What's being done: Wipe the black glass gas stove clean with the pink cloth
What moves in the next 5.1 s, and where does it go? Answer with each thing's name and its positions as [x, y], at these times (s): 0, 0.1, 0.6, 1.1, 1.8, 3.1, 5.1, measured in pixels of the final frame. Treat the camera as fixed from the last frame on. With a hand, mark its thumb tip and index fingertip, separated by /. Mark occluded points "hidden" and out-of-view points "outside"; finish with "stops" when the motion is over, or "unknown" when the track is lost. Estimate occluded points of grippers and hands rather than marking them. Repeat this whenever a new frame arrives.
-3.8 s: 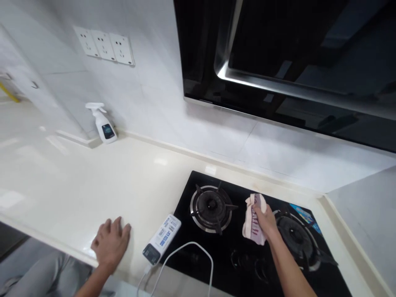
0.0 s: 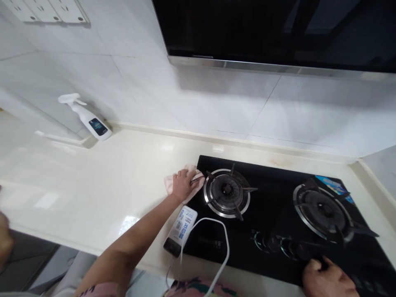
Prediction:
pink cloth: [186, 182] [185, 184] [188, 193] [189, 195] [185, 196] [210, 234] outside
white power bank with cable: [181, 230] [181, 230] [181, 230] [181, 230] [164, 234] [171, 218] [172, 224]
left hand: [198, 181]/[195, 173] [199, 187]/[197, 178] [199, 206]/[204, 200] [176, 218]/[172, 202] [165, 244]/[159, 221] [174, 221]/[165, 205] unknown

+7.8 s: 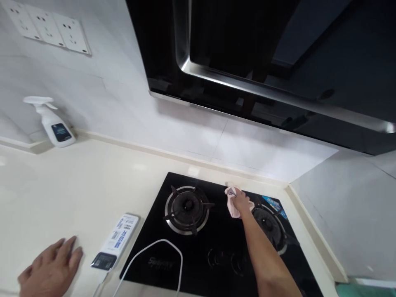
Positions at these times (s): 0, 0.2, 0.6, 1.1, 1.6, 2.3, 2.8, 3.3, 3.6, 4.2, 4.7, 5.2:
pink cloth: [235, 201] [227, 196] [216, 198] [223, 226] [227, 231] [199, 281] [225, 244] [246, 214] [235, 213] [226, 220] [229, 240] [223, 234]
right hand: [236, 195]/[236, 188] [224, 193]/[224, 185] [217, 203]/[212, 191] [223, 226]/[224, 216] [225, 234]/[217, 216] outside/[184, 288] unknown

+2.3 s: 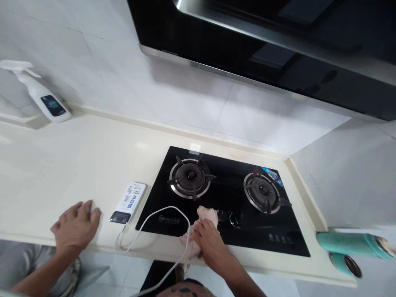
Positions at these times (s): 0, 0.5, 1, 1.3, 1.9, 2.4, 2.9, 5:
pink cloth: [200, 231] [223, 204] [243, 180] [232, 181] [225, 187] [227, 202] [221, 198] [256, 226]

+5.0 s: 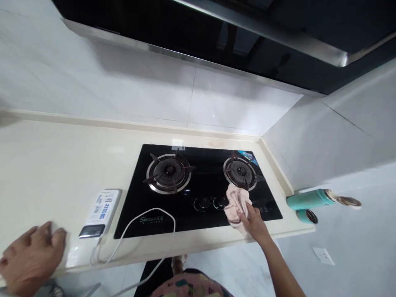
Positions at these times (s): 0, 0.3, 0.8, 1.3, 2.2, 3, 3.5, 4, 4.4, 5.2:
pink cloth: [238, 206] [229, 196] [205, 180] [205, 184] [214, 192] [238, 207] [255, 217] [213, 228] [224, 198] [193, 190]
right hand: [242, 211]/[244, 202] [233, 200]/[229, 191] [208, 185]/[206, 177] [209, 197]/[207, 183] [213, 216]/[212, 196] unknown

